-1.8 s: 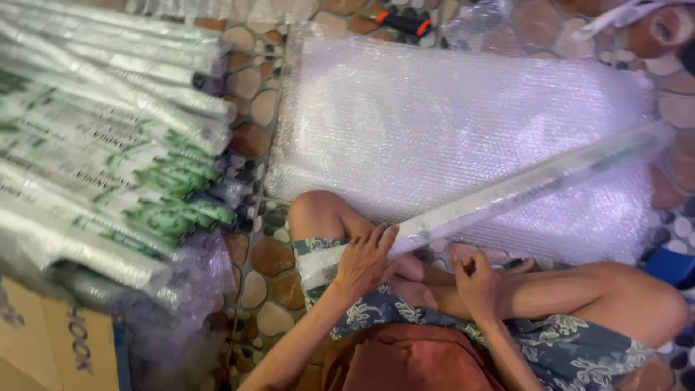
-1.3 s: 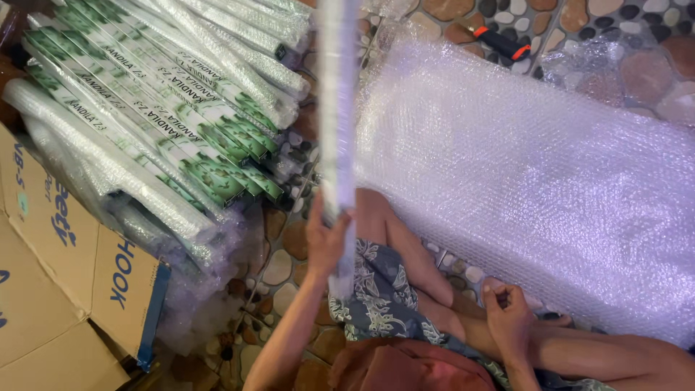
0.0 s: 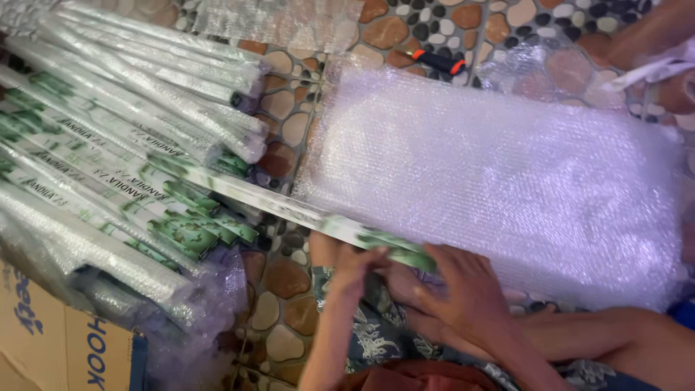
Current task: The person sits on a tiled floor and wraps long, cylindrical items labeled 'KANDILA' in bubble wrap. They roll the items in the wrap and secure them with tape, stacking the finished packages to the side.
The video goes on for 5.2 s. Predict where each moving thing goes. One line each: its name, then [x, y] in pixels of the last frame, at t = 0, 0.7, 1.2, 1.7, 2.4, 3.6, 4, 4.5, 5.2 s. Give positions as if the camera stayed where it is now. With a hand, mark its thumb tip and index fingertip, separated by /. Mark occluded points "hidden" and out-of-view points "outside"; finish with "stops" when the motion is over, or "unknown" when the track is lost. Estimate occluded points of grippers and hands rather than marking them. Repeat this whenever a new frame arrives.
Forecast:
green and white KANDILA box: [277, 205] [479, 226] [446, 203] [441, 201] [460, 202] [457, 204] [461, 211] [441, 203] [450, 194]
bubble wrap sheet: [489, 179] [489, 179] [489, 179] [489, 179] [494, 169] [502, 155] [505, 156] [482, 147] [480, 149]
left hand: [375, 241]/[360, 228] [418, 217]/[425, 200] [423, 206]/[431, 190] [412, 200]/[419, 185] [437, 255]/[458, 227] [427, 190]/[431, 186] [310, 155]/[310, 149] [442, 219]/[432, 190] [459, 186]/[439, 173]
right hand: [434, 281]/[441, 248] [555, 259]/[560, 238] [506, 267]/[512, 251] [501, 265]/[501, 259] [507, 263]/[505, 258] [585, 255]/[581, 240] [580, 260]/[584, 240] [576, 262]/[593, 243] [492, 224]/[515, 199]

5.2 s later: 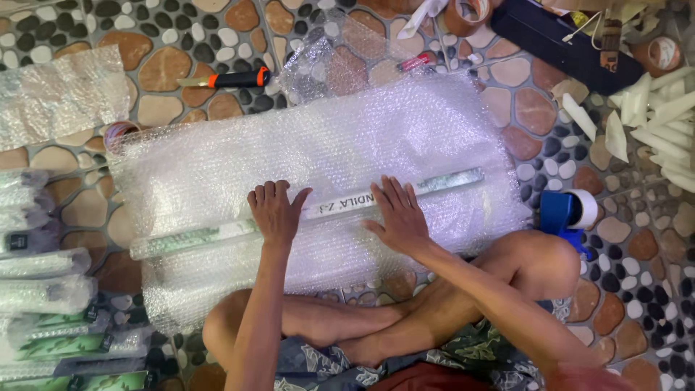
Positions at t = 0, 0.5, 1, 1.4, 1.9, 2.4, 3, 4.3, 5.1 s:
green and white KANDILA box: [317, 211] [313, 132] [306, 142] [353, 275] [398, 306] [398, 307] [400, 315] [429, 262] [415, 255]
bubble wrap sheet: [309, 168] [308, 122] [305, 140] [359, 274] [409, 314] [406, 317] [408, 326] [436, 270] [420, 261]
blue tape dispenser: [567, 214] [567, 214] [567, 214] [567, 214] [583, 222] [623, 283] stops
left hand: [320, 199]/[295, 197] [333, 109]/[308, 87] [303, 145]/[305, 124] [303, 318]/[304, 291] [389, 367]/[396, 322] [393, 361]/[391, 320] [400, 373]/[400, 330] [431, 310]/[431, 286] [425, 294]/[404, 262]
right hand: [365, 223]/[373, 188] [334, 135]/[341, 114] [321, 151]/[332, 133] [472, 230]/[447, 207] [573, 245]/[577, 240] [584, 268]/[592, 277] [465, 262]/[479, 257] [598, 260]/[608, 264] [476, 263]/[480, 267]

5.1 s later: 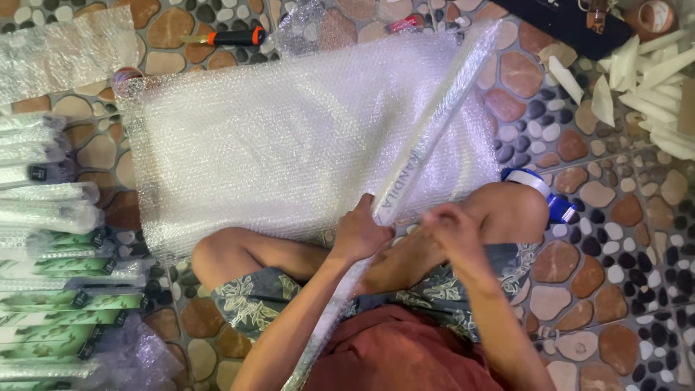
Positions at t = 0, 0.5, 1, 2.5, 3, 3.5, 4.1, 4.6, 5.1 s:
green and white KANDILA box: [389, 201] [414, 201] [371, 216] [371, 197] [347, 202] outside outside stops
green and white KANDILA box: hidden hidden hidden hidden hidden hidden outside [15, 306] [267, 185]
bubble wrap sheet: [389, 201] [414, 201] [371, 216] [371, 197] [347, 202] outside outside stops
bubble wrap sheet: [304, 147] [304, 147] [304, 147] [304, 147] [304, 147] [304, 147] [304, 147] [304, 147] [317, 139]
blue tape dispenser: [538, 191] [538, 191] [544, 195] [537, 177] stops
left hand: [394, 234]/[378, 208] [399, 253]/[396, 236] [363, 247]/[341, 216] [322, 263]/[323, 258] [323, 278]/[306, 240] [52, 276]/[18, 290] [62, 289]/[22, 302] [197, 264]/[175, 263] [368, 227]/[333, 191]
right hand: [446, 209]/[449, 214] [410, 184]/[414, 188] [571, 218]/[585, 185] [381, 224]/[386, 229] [384, 237]/[395, 243] [383, 238]/[395, 240] [383, 234]/[396, 238] [325, 251]/[333, 239] [358, 192]/[344, 168]

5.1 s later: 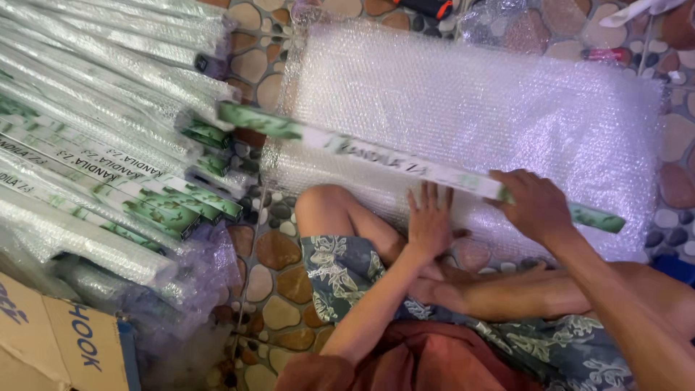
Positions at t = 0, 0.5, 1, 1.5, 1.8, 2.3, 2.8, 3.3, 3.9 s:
green and white KANDILA box: [418, 167] [450, 158] [439, 156] [440, 159] [446, 158] [446, 162] [460, 163] [457, 165] [452, 163]
bubble wrap sheet: [467, 141] [470, 120] [469, 117] [441, 115] [448, 113] [450, 105] [480, 109] [474, 110] [462, 103]
left hand: [473, 248]/[453, 197] [438, 228]/[442, 178] [420, 203]/[430, 190] [425, 192]/[421, 189] [434, 173]/[429, 173] [377, 153]/[377, 143] [281, 109]/[281, 110] [275, 102]/[273, 112] [412, 157]/[399, 135]
right hand: [489, 211]/[484, 182] [498, 184]/[500, 161] [484, 183]/[489, 163] [485, 188]/[493, 170] [488, 217]/[500, 186] [634, 198]/[635, 195] [641, 188]/[641, 193] [645, 190]/[645, 199] [630, 191]/[633, 199]

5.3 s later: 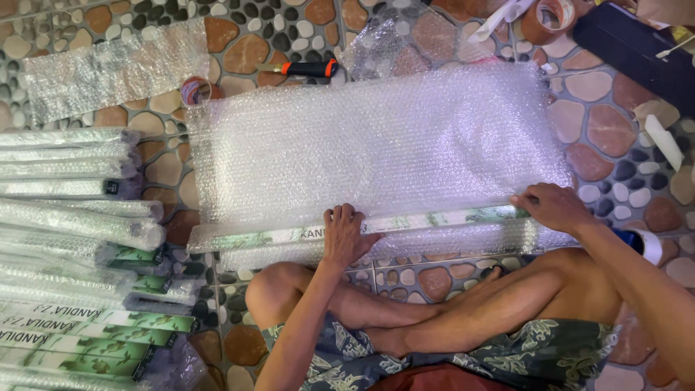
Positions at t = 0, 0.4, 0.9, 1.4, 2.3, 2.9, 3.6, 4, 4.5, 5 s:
green and white KANDILA box: [364, 227] [367, 218] [359, 180] [358, 123] [386, 226] [438, 268] [443, 280] [457, 305] [452, 264] [449, 249]
bubble wrap sheet: [375, 157] [364, 161] [361, 141] [355, 115] [386, 226] [438, 268] [443, 280] [457, 305] [452, 264] [449, 249]
blue tape dispenser: [638, 245] [638, 245] [638, 245] [638, 245] [638, 245] [623, 252] [658, 273] [658, 273] [626, 256] [618, 255]
left hand: [383, 235]/[361, 220] [386, 223]/[361, 209] [394, 193]/[376, 175] [384, 103]/[361, 80] [330, 271]/[329, 242] [428, 345]/[429, 320] [430, 346]/[419, 304] [430, 378]/[431, 333] [437, 347]/[435, 308] [440, 336]/[434, 306]
right hand: [511, 199]/[521, 208] [474, 194]/[480, 189] [387, 156]/[398, 136] [379, 143]/[388, 102] [506, 191]/[495, 169] [629, 288]/[627, 286] [647, 299]/[651, 308] [507, 247]/[530, 258] [630, 300]/[640, 292] [619, 317]/[614, 325]

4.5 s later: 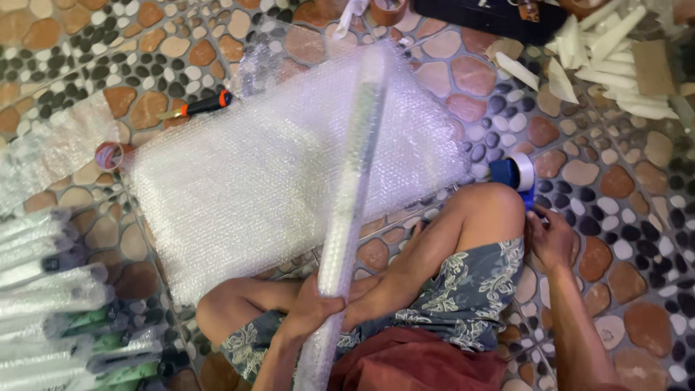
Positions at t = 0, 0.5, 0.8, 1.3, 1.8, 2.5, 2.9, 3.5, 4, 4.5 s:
green and white KANDILA box: [343, 228] [338, 215] [341, 208] [374, 220] [352, 228] [359, 209] [352, 214] [286, 191] outside outside
bubble wrap sheet: [343, 228] [338, 215] [341, 208] [374, 220] [352, 228] [359, 209] [352, 214] [286, 191] outside outside
left hand: [343, 303]/[344, 272] [346, 293]/[343, 271] [346, 278]/[335, 248] [352, 302]/[355, 270] [333, 271]/[322, 248] [331, 274]/[309, 249] [316, 272]/[310, 249] [277, 301]/[247, 275] outside [116, 304]/[98, 310]
right hand: [531, 213]/[539, 204] [536, 233]/[537, 242] [456, 227]/[457, 229] [350, 241]/[350, 227] [550, 203]/[554, 195] [542, 233]/[544, 243] [401, 224]/[406, 226] [376, 240]/[390, 245] [373, 241]/[386, 244] [378, 241]/[393, 244]

